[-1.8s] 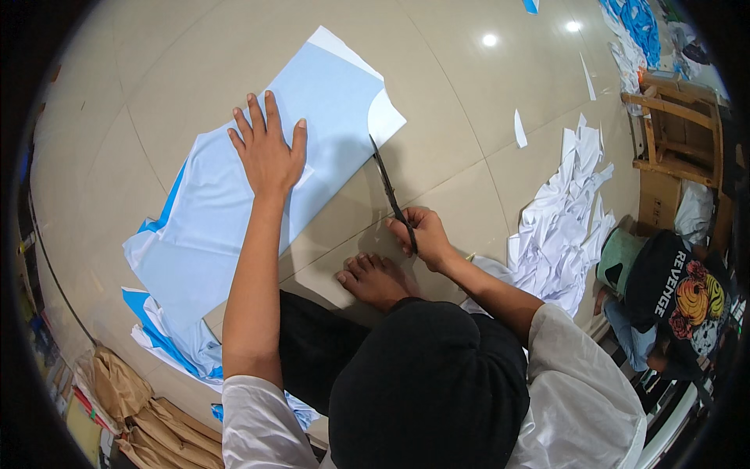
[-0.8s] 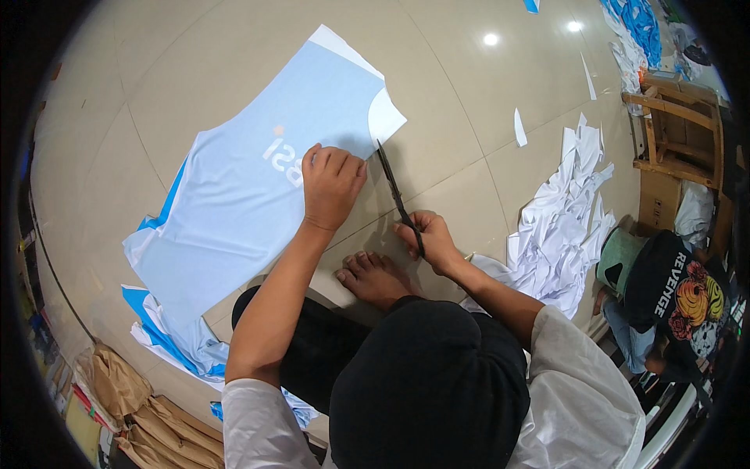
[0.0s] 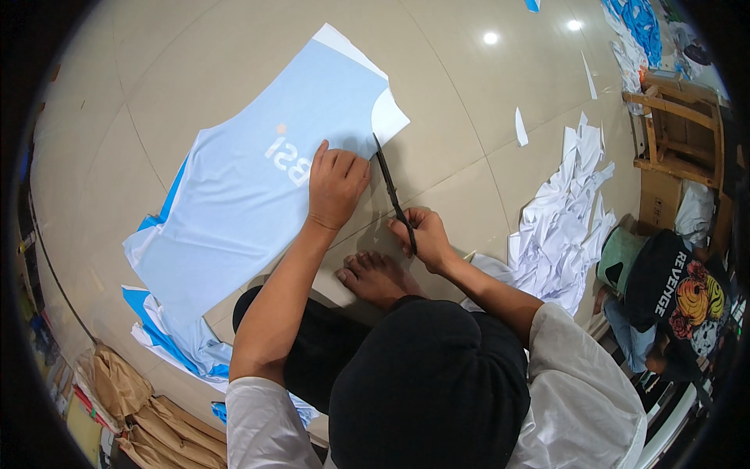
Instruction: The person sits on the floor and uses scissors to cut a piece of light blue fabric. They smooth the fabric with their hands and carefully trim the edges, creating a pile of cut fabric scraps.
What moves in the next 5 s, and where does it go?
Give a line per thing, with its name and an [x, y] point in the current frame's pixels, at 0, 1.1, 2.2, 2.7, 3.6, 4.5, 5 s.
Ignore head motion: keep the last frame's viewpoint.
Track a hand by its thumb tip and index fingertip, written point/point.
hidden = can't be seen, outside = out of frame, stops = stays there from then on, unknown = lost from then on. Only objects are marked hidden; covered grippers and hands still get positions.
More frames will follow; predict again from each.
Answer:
black scissors: [391, 191] [389, 190] [382, 184] [379, 177] [370, 174] [362, 178] [356, 175]
white tapered fabric strip: [343, 43] [343, 43] [343, 43] hidden hidden hidden [315, 56]
left hand: [365, 169]/[362, 166] [349, 153]/[342, 136] unknown
right hand: [388, 222]/[398, 235] [386, 223]/[397, 236] [377, 214]/[387, 227] [374, 207]/[384, 221] [362, 201]/[372, 214] [351, 197]/[358, 213] [342, 191]/[349, 203]

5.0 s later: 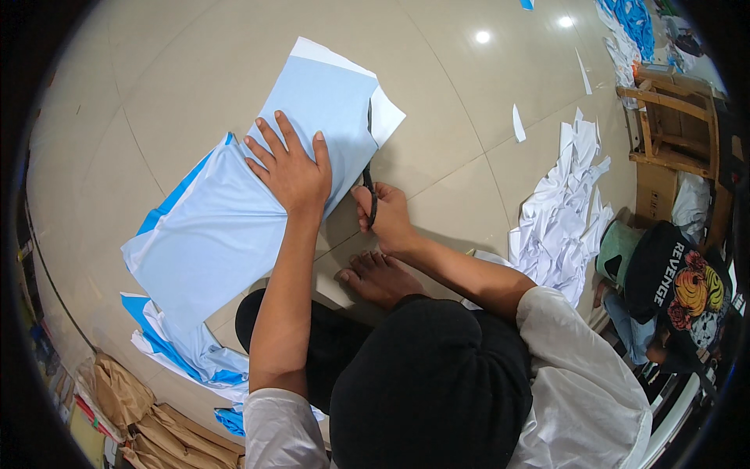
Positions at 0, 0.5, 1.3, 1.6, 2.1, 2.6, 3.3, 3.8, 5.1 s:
light blue fabric panel: [260, 190] hidden hidden hidden [259, 192] [259, 192] hidden hidden [238, 188]
black scissors: [367, 174] [362, 172] [359, 158] [358, 152] [356, 150] [357, 145] [356, 142] [355, 143] [440, 196]
white tapered fabric strip: [326, 55] [326, 55] [326, 55] [326, 55] [326, 55] [326, 55] [326, 55] [326, 55] [366, 100]
right hand: [354, 189]/[360, 201] [347, 185]/[352, 198] [340, 177]/[344, 191] [340, 170]/[344, 186] [336, 168]/[340, 183] [337, 163]/[342, 175] [336, 159]/[342, 173] [335, 159]/[342, 173] [438, 224]/[456, 235]

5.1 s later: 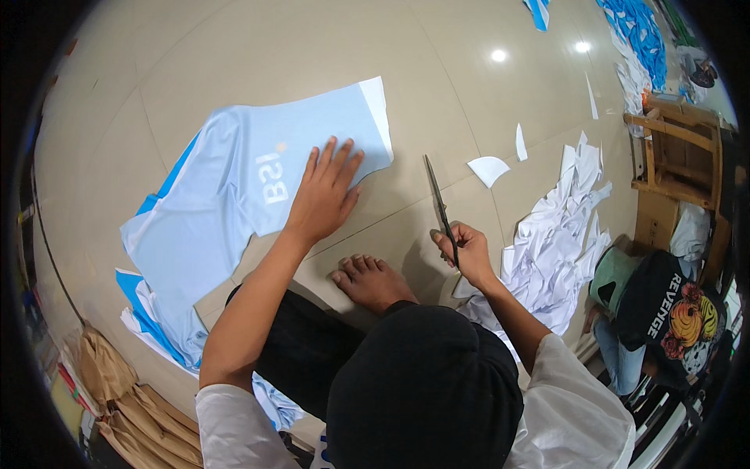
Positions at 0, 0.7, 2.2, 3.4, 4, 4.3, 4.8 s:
black scissors: [441, 208] [425, 219] [413, 210] [412, 203] [410, 200] [410, 200] [409, 193]
left hand: [359, 193]/[364, 156] [368, 156]/[352, 116] unknown
right hand: [436, 235]/[452, 247] [424, 247]/[440, 256] [412, 241]/[422, 252] [409, 233]/[420, 243] [408, 232]/[420, 242] [407, 231]/[419, 242] [408, 225]/[418, 234]

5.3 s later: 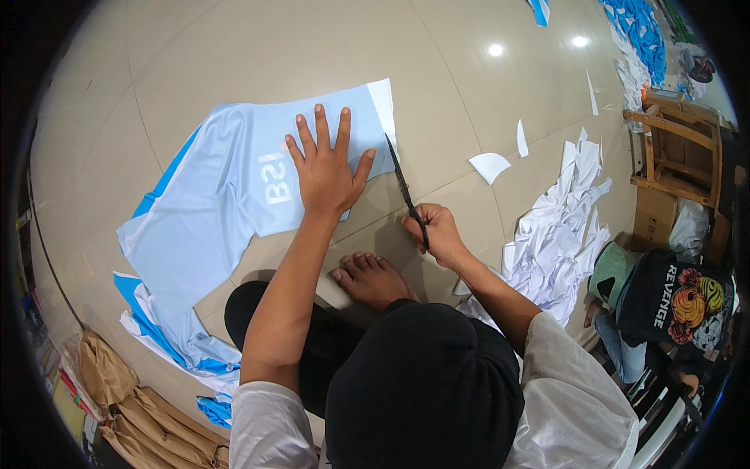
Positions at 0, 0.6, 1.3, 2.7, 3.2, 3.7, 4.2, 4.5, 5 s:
black scissors: [404, 189] [401, 179] [397, 169] [392, 154] [393, 150] [391, 145] [389, 139] [388, 136] [395, 147]
right hand: [403, 221]/[414, 230] [399, 211]/[410, 220] [394, 200]/[407, 212] [388, 183]/[402, 196] [387, 178]/[403, 190] [387, 174]/[403, 184] [384, 166]/[401, 178] [384, 165]/[401, 175] [395, 179]/[410, 190]

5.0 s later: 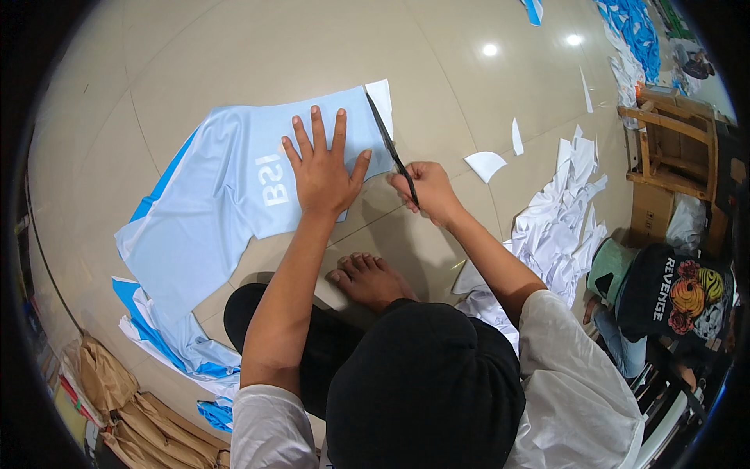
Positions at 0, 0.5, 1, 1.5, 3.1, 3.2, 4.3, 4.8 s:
light blue fabric panel: [241, 179] [242, 185] [226, 208] [224, 211] [244, 199] stops
black scissors: [390, 148] [519, 221] [499, 212] [483, 216] [413, 212] [413, 212] [404, 200] [405, 200]
left hand: [366, 151]/[340, 111] [283, 159]/[243, 133] [292, 171]/[267, 148] [351, 174]/[349, 167] [364, 170]/[363, 166] stops
right hand: [391, 179]/[405, 190] [501, 235]/[515, 245] [488, 232]/[505, 236] [475, 240]/[479, 244] [412, 238]/[429, 252] [412, 238]/[428, 252] [405, 228]/[418, 240] [409, 229]/[418, 238]

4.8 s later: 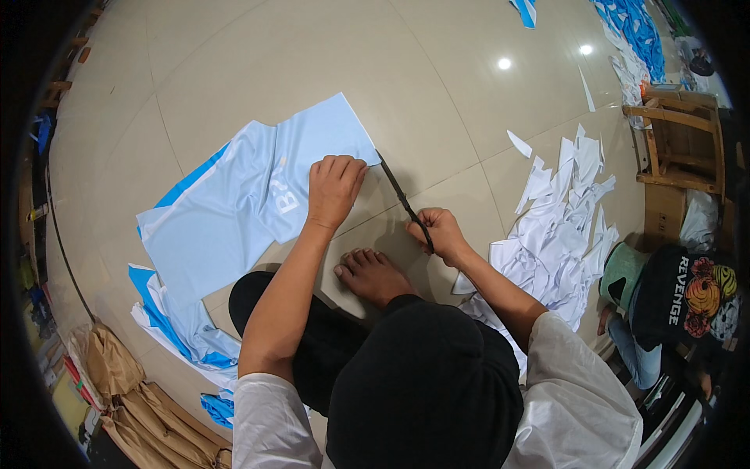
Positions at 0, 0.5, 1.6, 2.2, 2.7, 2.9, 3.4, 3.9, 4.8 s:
black scissors: [402, 197] [401, 195] [400, 190] [396, 185] [397, 186] [397, 185] [398, 185] [398, 185] [393, 179]
right hand: [406, 225]/[415, 235] [406, 223]/[417, 234] [405, 220]/[416, 229] [402, 215]/[411, 222] [403, 216]/[413, 224] [402, 215]/[412, 223] [404, 216]/[414, 223] [405, 217]/[416, 224] [398, 208]/[410, 215]

